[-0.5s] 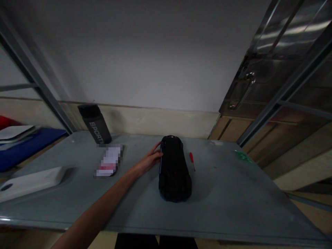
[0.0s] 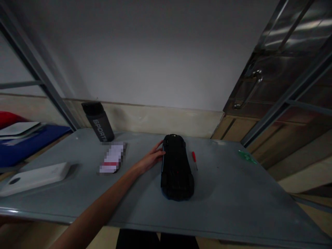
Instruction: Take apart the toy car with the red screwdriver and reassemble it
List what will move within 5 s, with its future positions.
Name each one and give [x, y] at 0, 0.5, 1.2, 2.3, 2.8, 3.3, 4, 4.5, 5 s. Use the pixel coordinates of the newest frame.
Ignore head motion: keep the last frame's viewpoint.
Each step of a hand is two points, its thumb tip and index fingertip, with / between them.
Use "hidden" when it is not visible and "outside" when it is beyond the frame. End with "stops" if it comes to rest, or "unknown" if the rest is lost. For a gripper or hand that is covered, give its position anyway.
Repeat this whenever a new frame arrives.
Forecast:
black toy car chassis: [177, 167] [177, 167] [177, 167] [177, 167] [167, 166] [168, 166] [175, 166] stops
left hand: [166, 152]/[165, 140] [166, 152]/[166, 140] [166, 152]/[167, 140] [166, 152]/[166, 140] [159, 151]/[160, 140] [159, 151]/[161, 140] [163, 152]/[165, 140] stops

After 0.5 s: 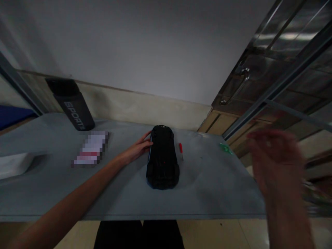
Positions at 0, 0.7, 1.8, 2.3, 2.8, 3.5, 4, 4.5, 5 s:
black toy car chassis: [163, 157] [163, 157] [163, 158] [153, 157] [154, 157] [161, 157] stops
left hand: [153, 143]/[153, 131] [153, 143]/[154, 131] [153, 143]/[154, 130] [145, 142]/[148, 130] [145, 142]/[148, 131] [150, 142]/[152, 131] stops

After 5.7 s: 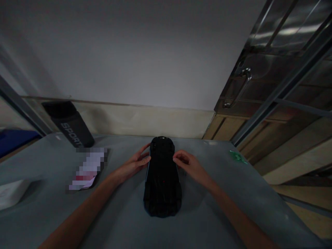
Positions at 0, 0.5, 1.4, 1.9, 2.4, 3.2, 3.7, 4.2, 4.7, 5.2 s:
right hand: [171, 159]/[173, 161] [174, 159]/[173, 162] [174, 159]/[174, 163] [175, 163]/[176, 166] [172, 161]/[175, 161] [173, 160]/[175, 160] [178, 162]/[179, 164] [180, 168]/[178, 172] [179, 160]/[179, 164] [151, 163]/[153, 166]

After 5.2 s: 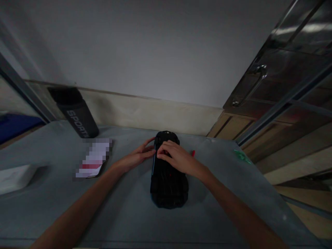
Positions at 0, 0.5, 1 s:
right hand: [157, 156]/[159, 159] [154, 156]/[156, 158] [176, 144]/[176, 146]

